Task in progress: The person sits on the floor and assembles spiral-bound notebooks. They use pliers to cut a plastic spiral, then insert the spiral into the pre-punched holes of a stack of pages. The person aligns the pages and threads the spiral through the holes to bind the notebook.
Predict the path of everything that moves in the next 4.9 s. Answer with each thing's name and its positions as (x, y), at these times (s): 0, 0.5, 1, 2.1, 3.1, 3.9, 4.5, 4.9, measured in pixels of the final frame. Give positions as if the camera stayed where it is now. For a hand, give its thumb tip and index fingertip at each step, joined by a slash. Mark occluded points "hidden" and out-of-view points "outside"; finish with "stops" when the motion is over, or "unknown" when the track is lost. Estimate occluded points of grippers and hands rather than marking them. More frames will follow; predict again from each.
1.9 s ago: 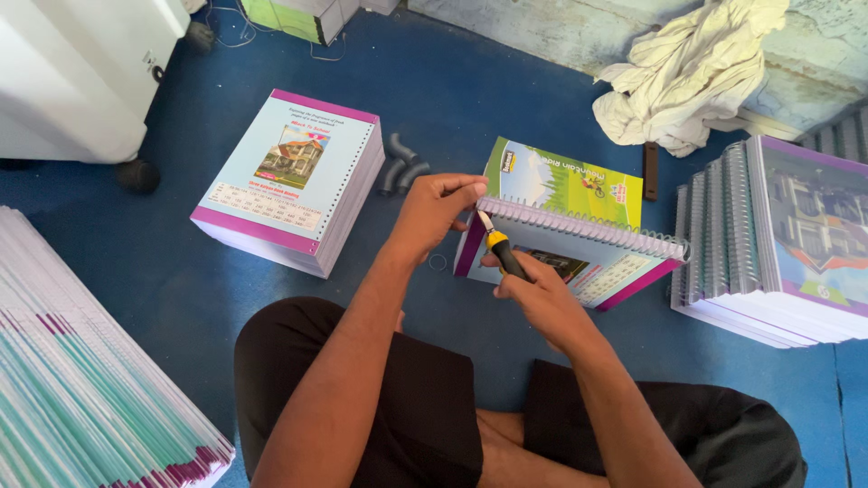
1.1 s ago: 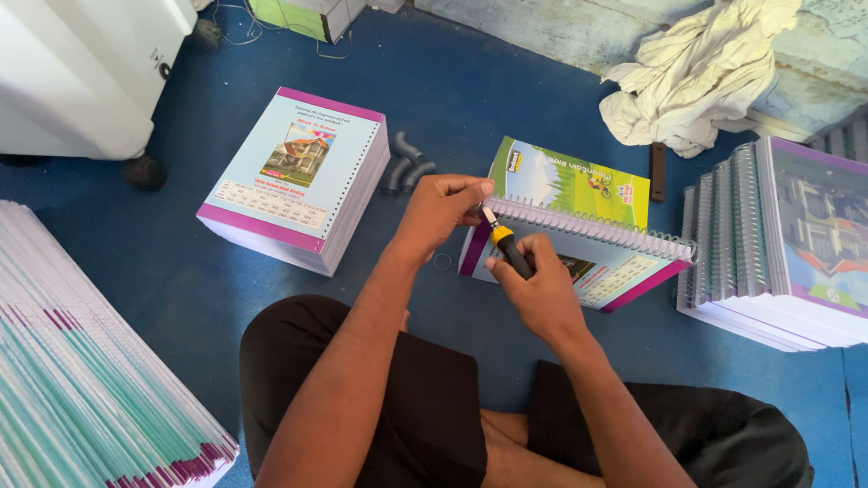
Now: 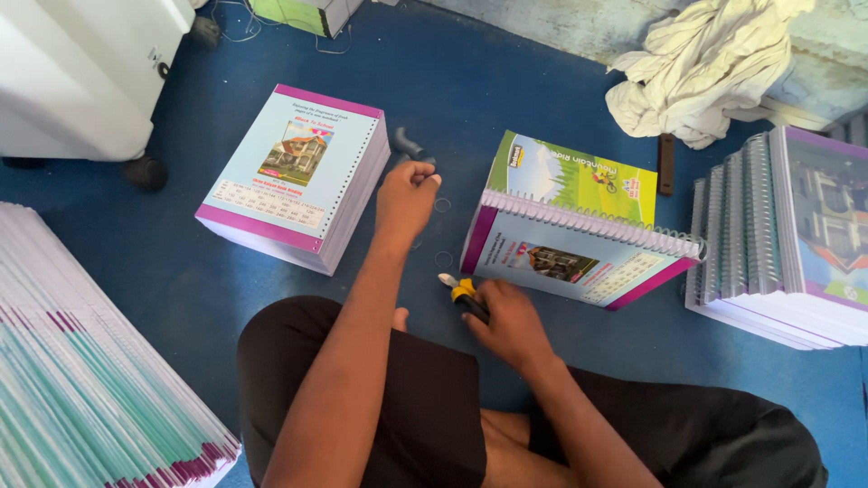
yellow and black cutting pliers: (467, 296) (468, 303) (461, 273) stops
spiral-bound notebook with house cover: (576, 252) (576, 252) (576, 252) (574, 252) (621, 242) (577, 247) (604, 242) (593, 244)
left hand: (437, 175)/(430, 167) (438, 193)/(443, 176) (462, 303)/(468, 287) (491, 247)/(481, 197) (659, 184)/(616, 165) (586, 229)/(601, 201) (474, 206)/(478, 170) (488, 217)/(490, 192)
right hand: (467, 317)/(481, 300) (478, 307)/(488, 293) (563, 230)/(588, 174) (574, 244)/(584, 213) (611, 212)/(637, 212) (615, 259)/(631, 226) (662, 252)/(672, 229) (643, 265)/(643, 250)

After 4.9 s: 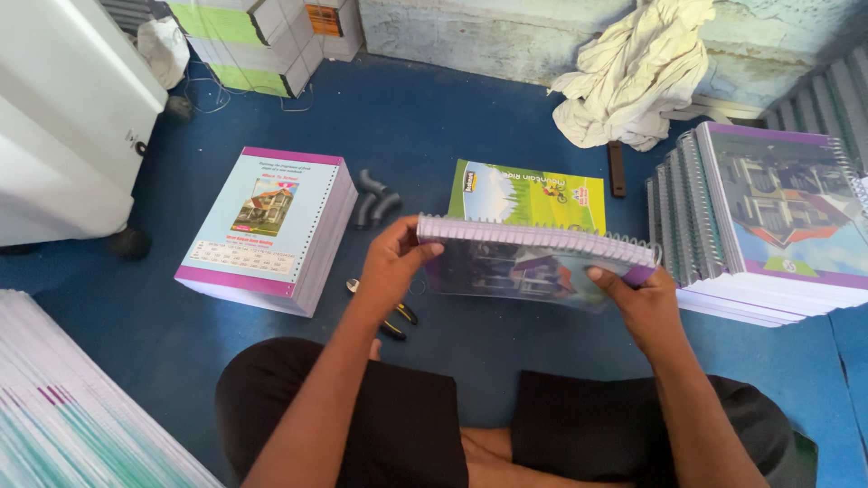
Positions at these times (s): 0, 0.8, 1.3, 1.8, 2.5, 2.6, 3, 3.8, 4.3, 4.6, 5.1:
spiral-bound notebook with house cover: (533, 262) (531, 266) (528, 265) (527, 268) (519, 262) (519, 260) stops
left hand: (439, 247)/(438, 224) (459, 261)/(441, 230) (457, 260)/(442, 238) (446, 273)/(432, 228) (618, 281)/(630, 247) (619, 278)/(623, 249) (624, 273)/(625, 250) (622, 264)/(625, 249) (628, 262)/(625, 251) (622, 270)/(636, 253) (623, 266)/(632, 248)
right hand: (593, 273)/(593, 259) (587, 281)/(605, 256) (580, 278)/(602, 251) (580, 279)/(593, 260) (586, 287)/(592, 254) (605, 285)/(615, 250) (631, 264)/(629, 270) (634, 266)/(624, 274) (636, 260)/(623, 272) (646, 259)/(636, 260) (649, 252)/(629, 257)

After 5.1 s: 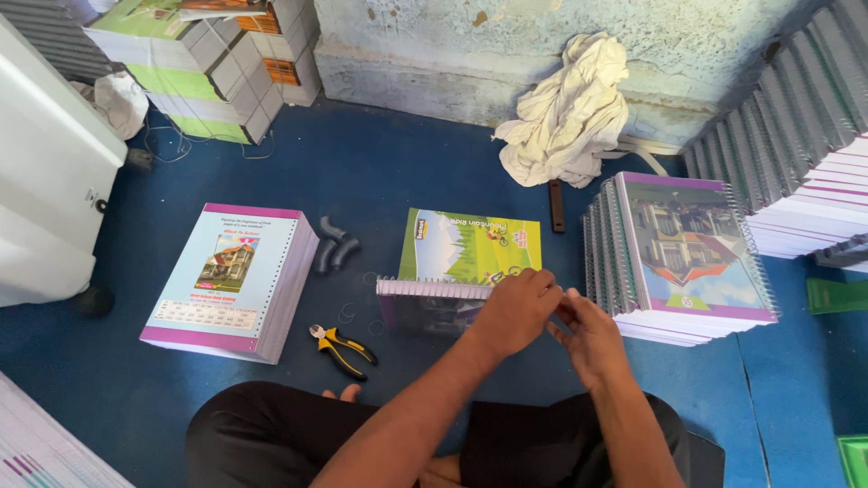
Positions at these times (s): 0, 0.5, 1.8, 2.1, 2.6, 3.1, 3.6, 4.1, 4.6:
spiral-bound notebook with house cover: (458, 306) (460, 303) (467, 309) (469, 311) (465, 311) (466, 309) (476, 314) (480, 317) (572, 244)
left hand: (550, 311)/(556, 296) (552, 310)/(551, 290) (410, 309)/(384, 266) (412, 312)/(403, 288) (410, 314)/(404, 291) (395, 314)/(392, 278) (485, 320)/(497, 291) (479, 308)/(485, 290) (543, 225)/(525, 209)
right hand: (575, 295)/(560, 299) (566, 292)/(565, 301) (523, 327)/(535, 302) (526, 325)/(545, 300) (522, 321)/(545, 292) (519, 323)/(535, 305) (520, 325)/(536, 309) (565, 326)/(602, 298) (618, 309)/(580, 285)

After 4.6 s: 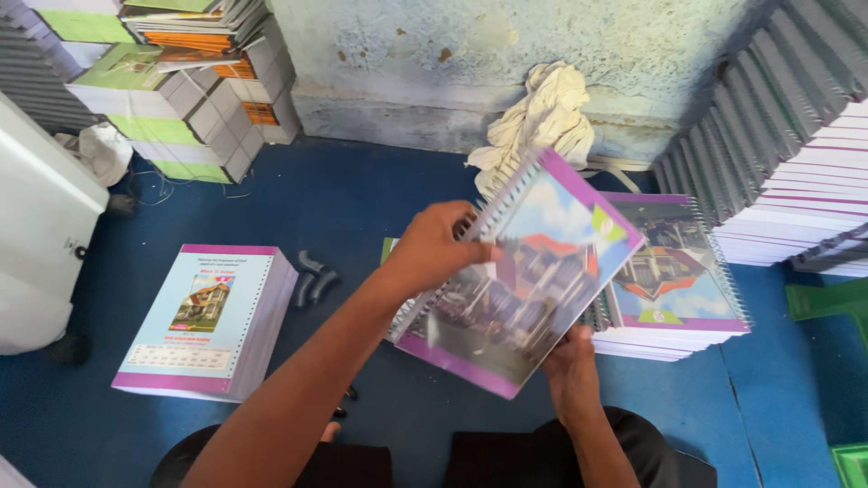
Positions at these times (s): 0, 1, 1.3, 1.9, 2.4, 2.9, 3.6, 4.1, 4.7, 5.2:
spiral-bound notebook with house cover: (518, 274) (687, 243) (685, 249) (677, 257) (678, 254) (665, 259) (605, 279) stops
left hand: (494, 255)/(478, 240) (618, 238)/(609, 238) (617, 246)/(606, 243) (607, 250)/(585, 247) (629, 257)/(572, 253) (617, 267)/(576, 250) (419, 326)/(415, 307) (371, 351)/(346, 314) (334, 329)/(324, 317) (253, 319)/(227, 312)
right hand: (582, 332)/(549, 308) (727, 272)/(717, 264) (718, 279)/(714, 274) (713, 281)/(739, 266) (726, 268)/(705, 289) (698, 285)/(712, 303) (544, 314)/(550, 286) (499, 359)/(522, 319) (495, 353)/(524, 313) (492, 352)/(522, 314)

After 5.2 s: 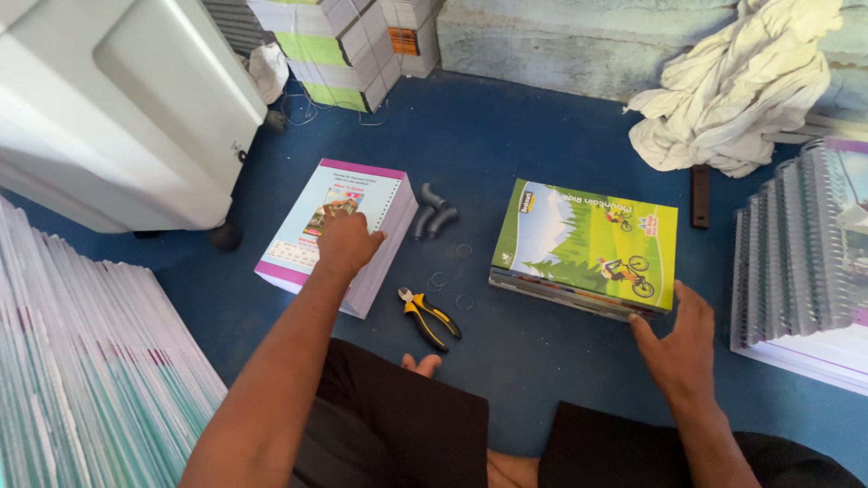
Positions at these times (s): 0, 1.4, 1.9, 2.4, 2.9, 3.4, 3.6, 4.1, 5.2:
left hand: (383, 238)/(360, 227) (375, 252)/(358, 226) (373, 251)/(359, 224) (373, 252)/(353, 210) (370, 248)/(348, 208) (368, 245)/(345, 209) (367, 245)/(345, 211) stops
right hand: (633, 318)/(681, 282) (635, 323)/(683, 289) (644, 320)/(690, 284) (466, 300)/(467, 286) (410, 236)/(414, 223) (439, 195)/(428, 168) (436, 195)/(422, 173) (428, 187)/(414, 174) (394, 172)/(397, 199)

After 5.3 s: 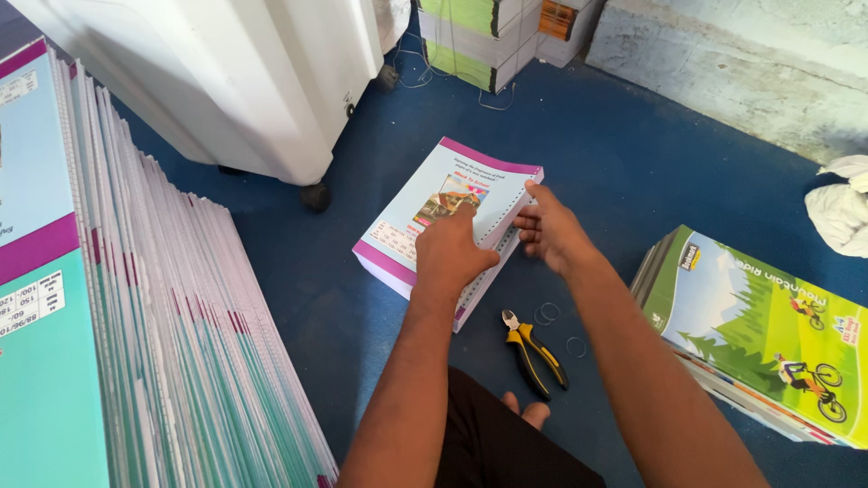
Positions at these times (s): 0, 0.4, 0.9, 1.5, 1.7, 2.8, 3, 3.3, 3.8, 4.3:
unbound punched notebook with house cover: (448, 214) (449, 213) (450, 213) (515, 208) (581, 211) (668, 333) (668, 329) (668, 332) (681, 340) (815, 325)
left hand: (491, 259)/(472, 221) (498, 260)/(474, 219) (493, 256)/(471, 204) (501, 228)/(497, 216) (559, 237)/(552, 234) (623, 280)/(636, 281) (621, 282)/(638, 275) (631, 291)/(655, 284) (635, 299)/(667, 297) (700, 293)/(711, 258)
right hand: (530, 184)/(514, 214) (511, 193)/(493, 221) (483, 229)/(482, 231) (544, 211)/(543, 210) (626, 212)/(622, 210) (752, 449)/(748, 382) (736, 468)/(763, 397) (806, 399)/(755, 380) (791, 406)/(732, 384) outside

